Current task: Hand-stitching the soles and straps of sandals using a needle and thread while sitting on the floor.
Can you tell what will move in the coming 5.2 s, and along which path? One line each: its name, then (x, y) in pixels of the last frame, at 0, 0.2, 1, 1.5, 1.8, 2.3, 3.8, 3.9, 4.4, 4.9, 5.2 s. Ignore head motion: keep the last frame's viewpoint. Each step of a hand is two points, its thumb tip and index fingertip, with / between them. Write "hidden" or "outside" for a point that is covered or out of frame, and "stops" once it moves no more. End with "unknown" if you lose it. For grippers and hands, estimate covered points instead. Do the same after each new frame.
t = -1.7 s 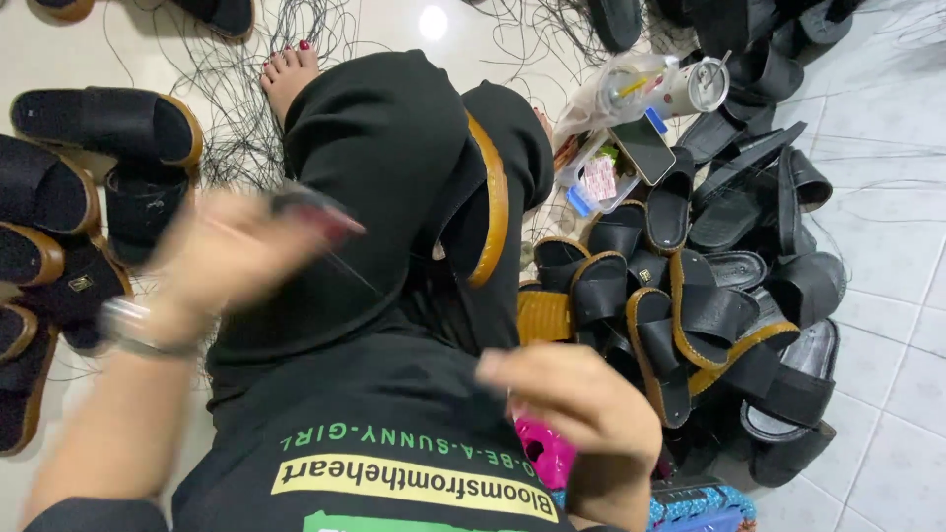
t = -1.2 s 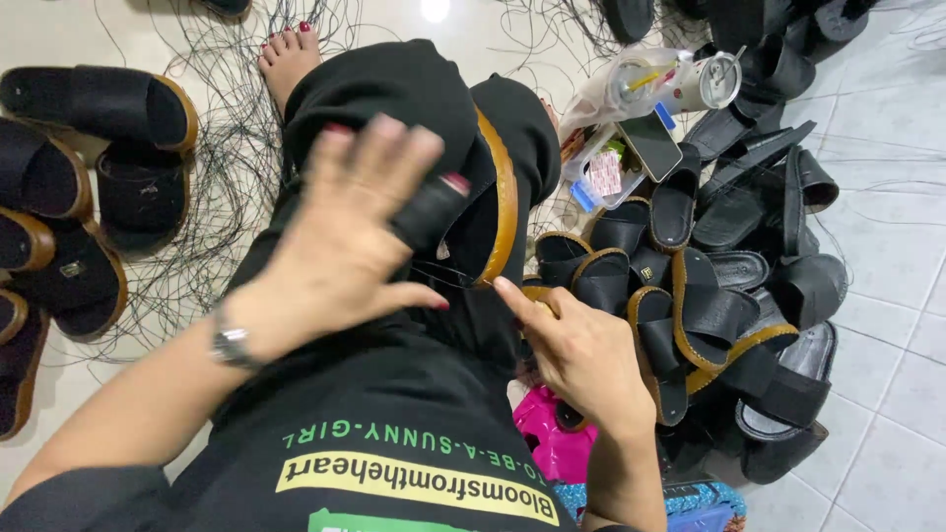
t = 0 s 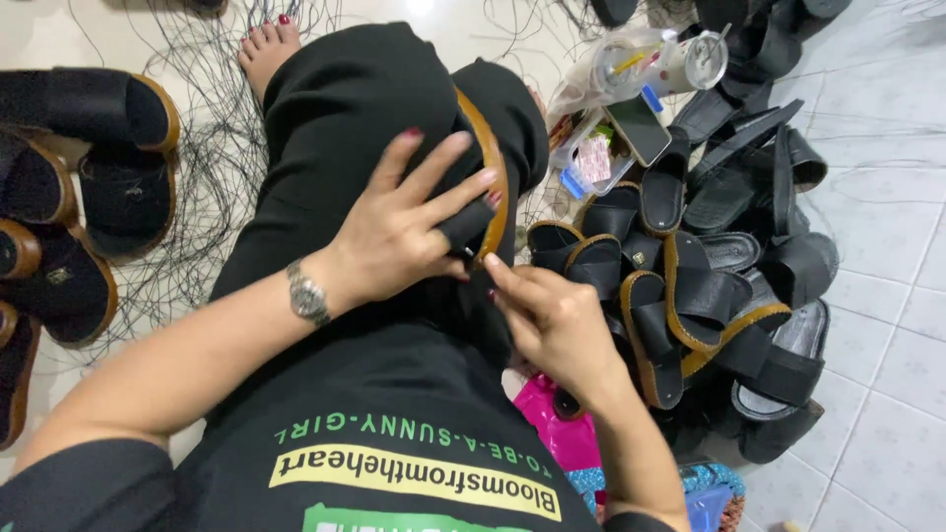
black sandal with tan sole: (476, 174) (466, 189) (463, 200) (466, 194) (464, 196) (464, 196) (464, 196) (464, 196) (466, 181) (464, 186) (460, 196)
wooden-handled stitching awl: (510, 291) (498, 305) (537, 361) (557, 342) (540, 328) (778, 389) (512, 310) (514, 309) (518, 306) (488, 302) (485, 302)
black stitching thread: (443, 280) (445, 283) (485, 310) (493, 320) (481, 311) (384, 237) (388, 255) (389, 250) (384, 253) (378, 255) (374, 257)
left hand: (471, 275)/(471, 224) (438, 290)/(418, 278) (448, 295)/(464, 266) (462, 291)/(470, 264) (446, 291)/(446, 283) (199, 141)/(156, 161) (159, 146)/(97, 136) (267, 176)/(195, 145) (463, 285)/(474, 219) (459, 293)/(458, 237) (420, 325)/(422, 316)
right hand: (503, 306)/(486, 270) (504, 325)/(494, 289) (512, 363)/(509, 323) (524, 341)/(526, 343) (511, 331)/(502, 326) (750, 357)/(768, 352) (516, 331)/(494, 279) (516, 329)/(491, 278) (516, 321)/(484, 272) (485, 316)/(469, 284) (484, 317)/(479, 287)

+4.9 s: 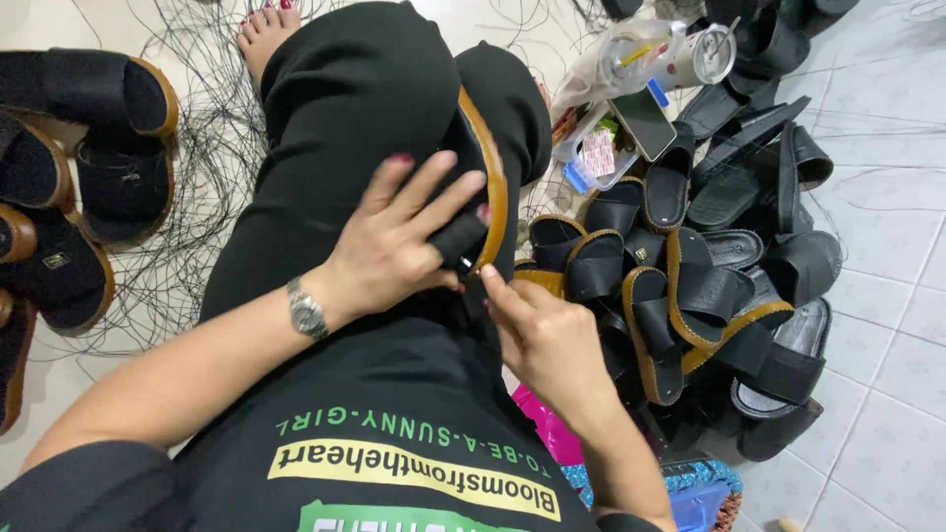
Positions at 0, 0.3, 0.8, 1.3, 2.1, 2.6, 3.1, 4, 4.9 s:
black sandal with tan sole: (479, 174) (474, 185) (471, 195) (470, 186) (470, 189) (470, 189) (465, 189) (467, 185) (473, 182)
wooden-handled stitching awl: (500, 296) (497, 295) (533, 337) (548, 340) (533, 339) (797, 367) (517, 314) (519, 302) (515, 308)
black stitching thread: (389, 245) (385, 248) (476, 299) (483, 301) (466, 301) (392, 227) (465, 293) (399, 252) hidden
left hand: (471, 286)/(471, 227) (431, 318)/(433, 308) (447, 308)/(463, 291) (463, 293)/(471, 249) (446, 293)/(449, 290) (259, 142)/(233, 126) (460, 277)/(414, 282) (209, 137)/(132, 110) (451, 289)/(458, 225)
right hand: (496, 310)/(480, 276) (495, 310)/(491, 279) (550, 366)/(532, 306) (500, 331)/(504, 327) (486, 346)/(478, 338) (763, 330)/(806, 317) (469, 299)/(471, 302) (517, 324)/(494, 273) (508, 326)/(485, 272)

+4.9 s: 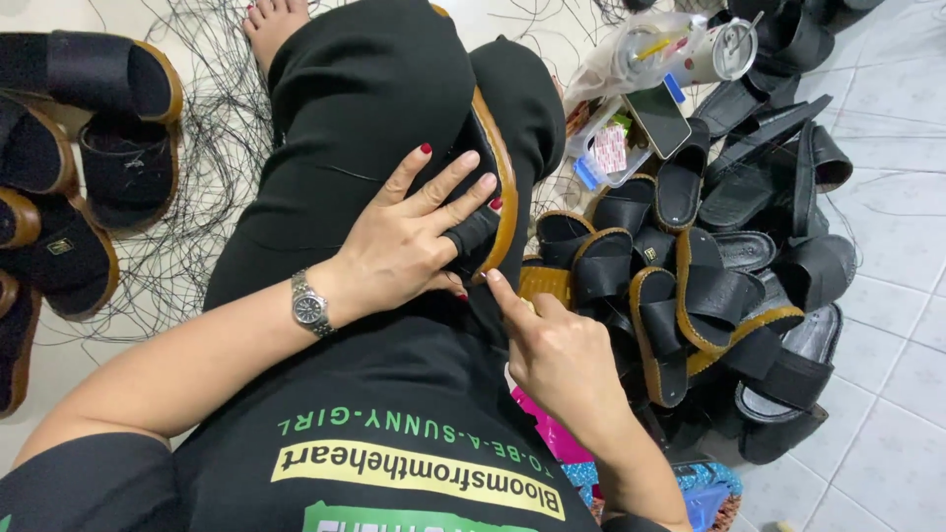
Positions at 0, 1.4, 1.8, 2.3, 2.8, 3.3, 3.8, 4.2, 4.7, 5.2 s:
black sandal with tan sole: (486, 177) (482, 174) (478, 186) (473, 184) (473, 184) (473, 184) (467, 170) (474, 177) (477, 168) (477, 161)
wooden-handled stitching awl: (525, 307) (548, 345) (552, 333) (553, 344) (586, 372) (512, 319) (507, 303) (520, 327) (528, 310) (512, 306)
black stitching thread: hidden (493, 311) (485, 312) (486, 317) (445, 283) (452, 313) (461, 282) (389, 233) (311, 241) (311, 241)
left hand: (459, 285)/(469, 221) (467, 298)/(476, 267) (471, 306)/(471, 269) (448, 301)/(444, 296) (360, 238)/(346, 252) (437, 330)/(416, 329) (456, 261)/(400, 271) (263, 148)/(217, 135) (448, 299)/(471, 210) (451, 290)/(453, 242)
right hand: (517, 325)/(496, 270) (502, 344)/(506, 332) (506, 335)/(509, 335) (517, 360)/(517, 363) (609, 307)/(621, 301) (477, 305)/(486, 295) (469, 289)/(471, 300) (516, 373)/(487, 332) (524, 326)/(496, 275) (512, 319)/(488, 273)

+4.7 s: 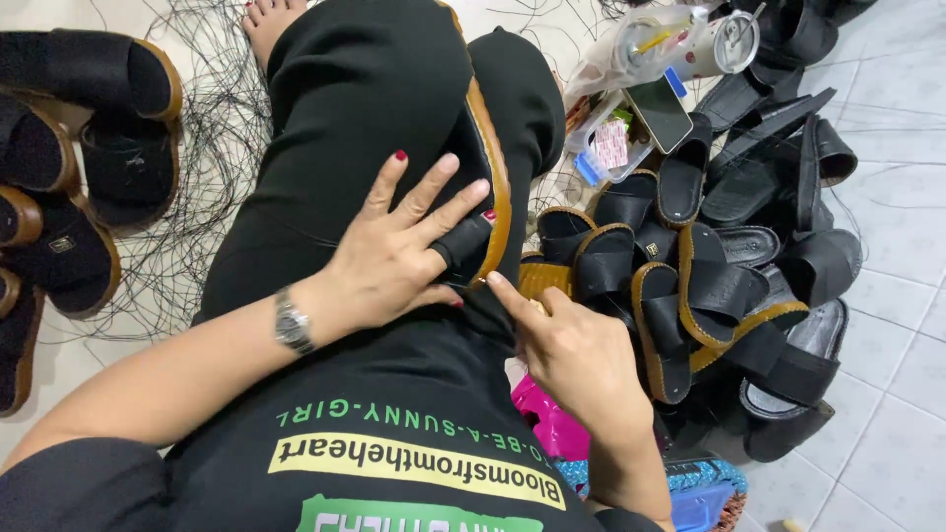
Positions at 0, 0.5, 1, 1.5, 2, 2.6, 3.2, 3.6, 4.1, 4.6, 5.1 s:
black sandal with tan sole: (477, 166) (478, 159) (470, 176) (476, 188) (463, 180) (468, 184) (468, 180) (468, 180) (469, 167) (471, 182) (482, 168)
wooden-handled stitching awl: (529, 307) (513, 304) (490, 296) (527, 328) (550, 341) (559, 310) (603, 355) (540, 319) (513, 300) (521, 317) (528, 314)
black stitching thread: (318, 241) (318, 241) (446, 283) (477, 302) (483, 313) (494, 308) (424, 265) (463, 311) (465, 282) (399, 246) (318, 238)
left hand: (449, 297)/(472, 207) (452, 288)/(454, 240) (429, 319)/(421, 310) (451, 313)/(460, 294) (451, 299)/(460, 271) (455, 292)/(454, 281) (349, 217)/(314, 240) (424, 312)/(406, 299) (457, 263)/(403, 277) (189, 119)/(151, 131) (461, 299)/(475, 220)
right hand: (525, 324)/(497, 273) (514, 316)/(489, 271) (494, 312)/(488, 290) (539, 353)/(512, 311) (498, 346)/(504, 338) (525, 314)/(527, 317) (590, 289)/(590, 295) (524, 302)/(541, 271) (473, 289)/(475, 295) (519, 339)/(499, 288) (523, 330)/(496, 275)

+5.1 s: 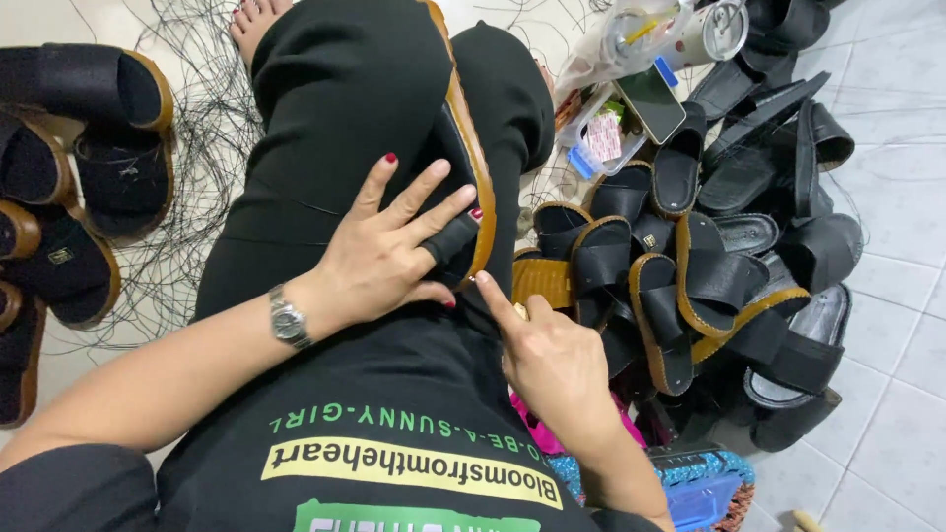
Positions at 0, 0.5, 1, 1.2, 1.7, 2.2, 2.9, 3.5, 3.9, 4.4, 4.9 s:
black sandal with tan sole: (463, 166) (459, 163) (454, 172) (454, 172) (439, 187) (445, 190) (446, 182) (448, 168) (445, 178) (445, 178) (459, 172)
wooden-handled stitching awl: (517, 310) (496, 294) (483, 290) (479, 296) (526, 347) (541, 316) (758, 347) (502, 308) stops
black stitching thread: (303, 244) (378, 267) (450, 289) (452, 290) (466, 316) (476, 312) (390, 258) (452, 288) (432, 356) (413, 280) (292, 214)
left hand: (450, 299)/(460, 219) (445, 293)/(441, 232) (435, 309)/(449, 296) (437, 305)/(443, 288) (440, 307)/(448, 282) (437, 296)/(433, 290) (225, 173)/(207, 163) (444, 267)/(390, 285) (410, 295)/(402, 282) (387, 277)/(368, 176) (438, 301)/(446, 233)
right hand: (513, 327)/(483, 273) (490, 307)/(474, 267) (488, 300)/(484, 279) (498, 318)/(481, 288) (474, 352)/(479, 347) (512, 324)/(507, 322) (722, 306)/(739, 297) (458, 293)/(460, 304) (472, 401)/(445, 383) (508, 327)/(475, 279) (503, 324)/(474, 277)

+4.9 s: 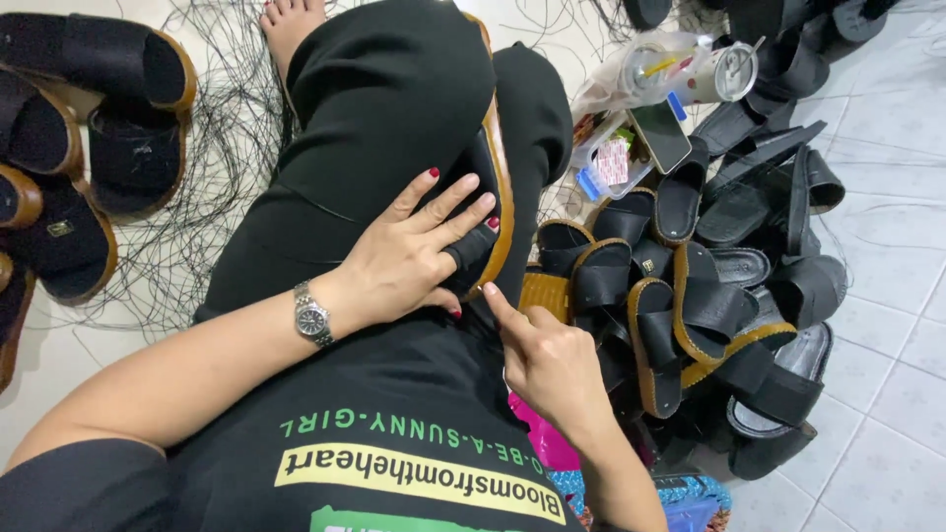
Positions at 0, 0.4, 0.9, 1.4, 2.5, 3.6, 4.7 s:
black sandal with tan sole: (485, 177) (479, 174) (490, 180) (471, 183) stops
wooden-handled stitching awl: (516, 316) (489, 296) (497, 295) (545, 343) (550, 337) (731, 382) (503, 322)
black stitching thread: (313, 204) (384, 240) (464, 280) (483, 315) (469, 312) (395, 251) (367, 232)
left hand: (449, 302)/(465, 237) (447, 296)/(442, 249) (455, 296)/(457, 289) (455, 306)/(469, 289) (469, 309)/(454, 281) (237, 141)/(202, 145) (235, 149)/(206, 139)
right hand: (514, 331)/(490, 282) (493, 311)/(482, 275) (508, 309)/(497, 284) (504, 352)/(505, 333) (505, 329)/(506, 333) (699, 327)/(722, 315) (510, 370)/(484, 327)

